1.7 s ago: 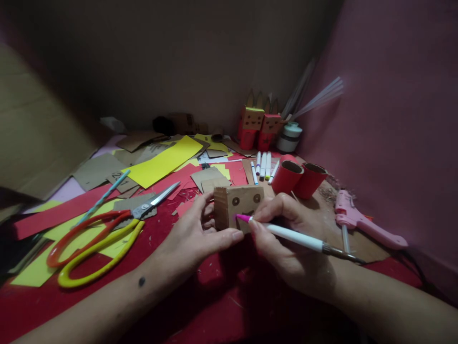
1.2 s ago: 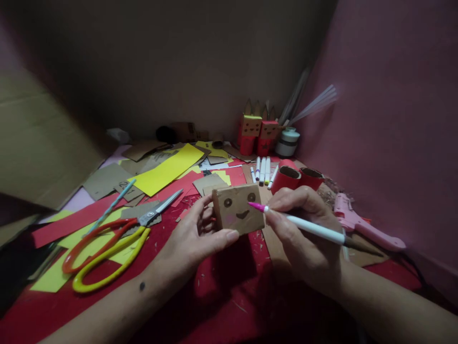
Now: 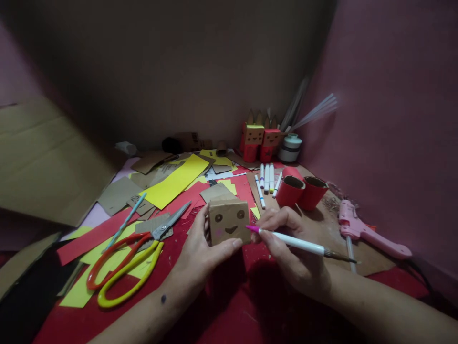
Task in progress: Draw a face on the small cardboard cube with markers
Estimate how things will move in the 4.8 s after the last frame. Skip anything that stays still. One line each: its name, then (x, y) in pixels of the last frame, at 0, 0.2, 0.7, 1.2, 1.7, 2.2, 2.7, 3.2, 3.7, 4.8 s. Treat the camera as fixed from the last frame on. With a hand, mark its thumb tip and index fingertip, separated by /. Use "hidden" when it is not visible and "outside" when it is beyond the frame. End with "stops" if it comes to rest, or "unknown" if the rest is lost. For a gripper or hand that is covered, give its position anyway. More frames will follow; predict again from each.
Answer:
white marker with pink tip: (298, 243) (297, 244) (289, 249) (286, 248) (289, 246) (286, 248) (290, 246) stops

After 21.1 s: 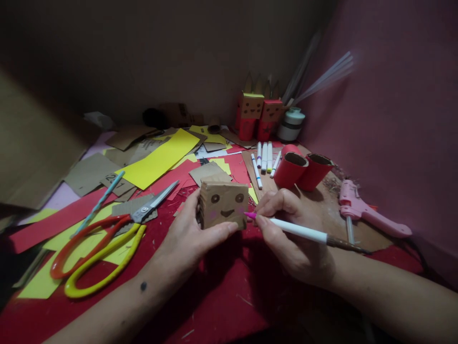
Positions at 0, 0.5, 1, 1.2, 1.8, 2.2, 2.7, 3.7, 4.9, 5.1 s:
white marker with pink tip: (303, 231) (310, 232) (306, 230) (302, 228) (296, 227) (297, 231) (298, 229) (292, 232) (301, 232) (297, 231)

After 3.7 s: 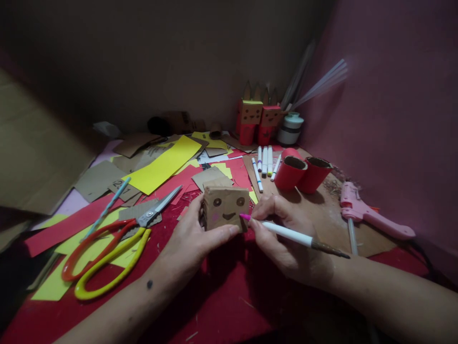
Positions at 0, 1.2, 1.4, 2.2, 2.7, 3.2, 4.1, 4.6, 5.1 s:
small cardboard cube with a drawn face: (227, 208) (225, 208) (226, 208) (226, 209) (226, 207) (227, 208) (226, 208) (233, 211) (239, 212)
white marker with pink tip: (292, 234) (300, 233) (296, 232) (292, 234) (297, 231) (295, 230) (309, 231) (339, 204) (295, 182)
left hand: (243, 221)/(223, 194) (241, 220)/(223, 192) (241, 220)/(224, 193) (242, 221)/(224, 193) (241, 220)/(225, 193) (242, 221)/(226, 193) (242, 220)/(224, 192) (247, 228)/(224, 190) (257, 230)/(235, 190)
right hand: (255, 223)/(260, 228) (258, 219)/(265, 224) (257, 218)/(263, 222) (255, 223)/(258, 229) (257, 217)/(265, 223) (256, 216)/(265, 221) (262, 217)/(271, 225) (307, 177)/(292, 179) (268, 183)/(274, 175)

